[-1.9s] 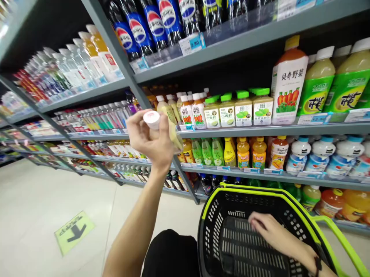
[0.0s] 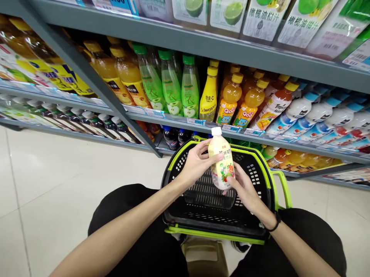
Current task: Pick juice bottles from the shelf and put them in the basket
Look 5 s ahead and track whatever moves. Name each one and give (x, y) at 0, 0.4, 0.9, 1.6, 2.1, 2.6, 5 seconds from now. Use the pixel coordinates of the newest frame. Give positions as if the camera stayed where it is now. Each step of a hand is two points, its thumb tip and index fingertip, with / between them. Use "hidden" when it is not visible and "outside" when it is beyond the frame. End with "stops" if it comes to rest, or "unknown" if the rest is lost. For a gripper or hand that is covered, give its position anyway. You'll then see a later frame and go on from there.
pale yellow juice bottle with white cap: (221, 160) (229, 161) (235, 163) (225, 162) (216, 173) (205, 168) (202, 172)
left hand: (225, 157)/(217, 141) (219, 152)/(220, 141) (218, 155)/(224, 144) (223, 159)/(218, 147) (216, 173)/(212, 160) (203, 170)/(202, 163) (172, 54)/(127, 38)
right hand: (225, 178)/(224, 162) (234, 179)/(226, 166) (246, 168)/(225, 172) (228, 176)/(230, 159) (228, 195)/(226, 184) (228, 194)/(228, 193) (220, 185)/(216, 191)

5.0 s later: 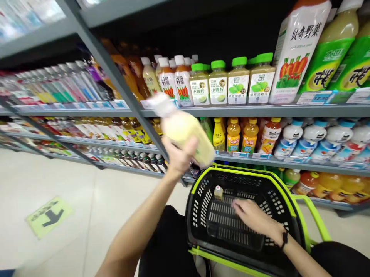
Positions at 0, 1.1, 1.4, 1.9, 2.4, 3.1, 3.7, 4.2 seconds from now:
pale yellow juice bottle with white cap: (184, 132) (236, 183) (230, 180) (232, 179) (234, 185) (235, 190) stops
left hand: (191, 133)/(176, 125) (236, 182)/(236, 171) (237, 181)/(234, 172) (234, 180)/(231, 167) (238, 189)/(234, 172) (236, 176)/(237, 173) (237, 176)/(237, 172) (233, 175)/(233, 175)
right hand: (234, 205)/(233, 212) (244, 184)/(231, 198) (233, 192)/(235, 194) (237, 192)/(243, 185) (245, 193)/(239, 195) (239, 199)/(233, 207) (247, 198)/(238, 208) (238, 202)/(236, 215)

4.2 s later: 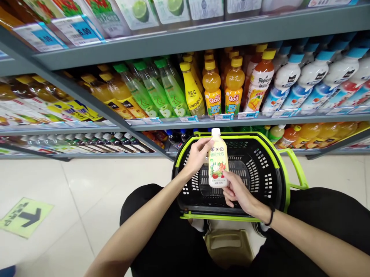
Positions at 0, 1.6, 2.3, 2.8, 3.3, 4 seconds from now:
right hand: (221, 170)/(221, 182) (215, 178)/(228, 176) (219, 165)/(225, 165) (219, 161)/(213, 169) (226, 158)/(209, 169) (217, 176)/(227, 147)

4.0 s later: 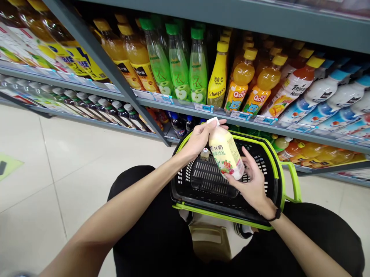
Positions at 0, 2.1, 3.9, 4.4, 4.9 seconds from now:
pale yellow juice bottle with white cap: (225, 152) (218, 158) stops
pale yellow juice bottle with white cap: hidden hidden outside outside (144, 7)
left hand: (219, 119)/(227, 123) (217, 156)/(213, 152) outside outside unknown
right hand: (226, 174)/(242, 147) (246, 170)/(243, 168) (236, 178)/(232, 178) stops

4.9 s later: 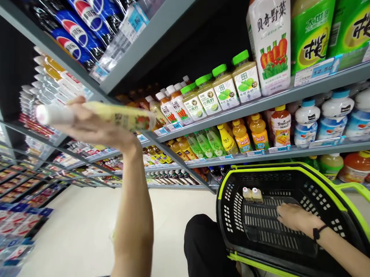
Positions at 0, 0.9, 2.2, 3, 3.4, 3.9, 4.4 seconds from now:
pale yellow juice bottle with white cap: (184, 136) (252, 186) (253, 189) (254, 185) stops
right hand: (281, 215)/(280, 217) (249, 210)/(255, 196) (250, 213)/(258, 202) (258, 195)/(258, 196) (266, 188)/(252, 193) (268, 189)/(253, 195) (267, 191)/(253, 197)

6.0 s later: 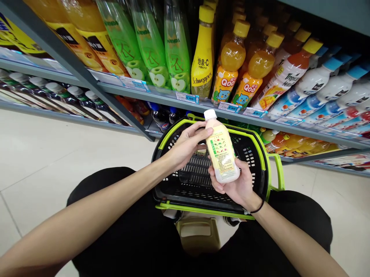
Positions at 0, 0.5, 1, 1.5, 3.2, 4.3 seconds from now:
pale yellow juice bottle with white cap: (222, 148) (223, 151) (222, 154) (220, 154) (209, 158) hidden
left hand: (215, 130)/(214, 128) (222, 140)/(219, 129) (222, 146)/(222, 132) (222, 142)/(220, 130) (214, 144)/(205, 151) (216, 154)/(214, 150)
right hand: (235, 158)/(213, 163) (236, 153)/(211, 166) (229, 156)/(205, 167) (226, 155)/(207, 165) (210, 171)/(216, 165) unknown

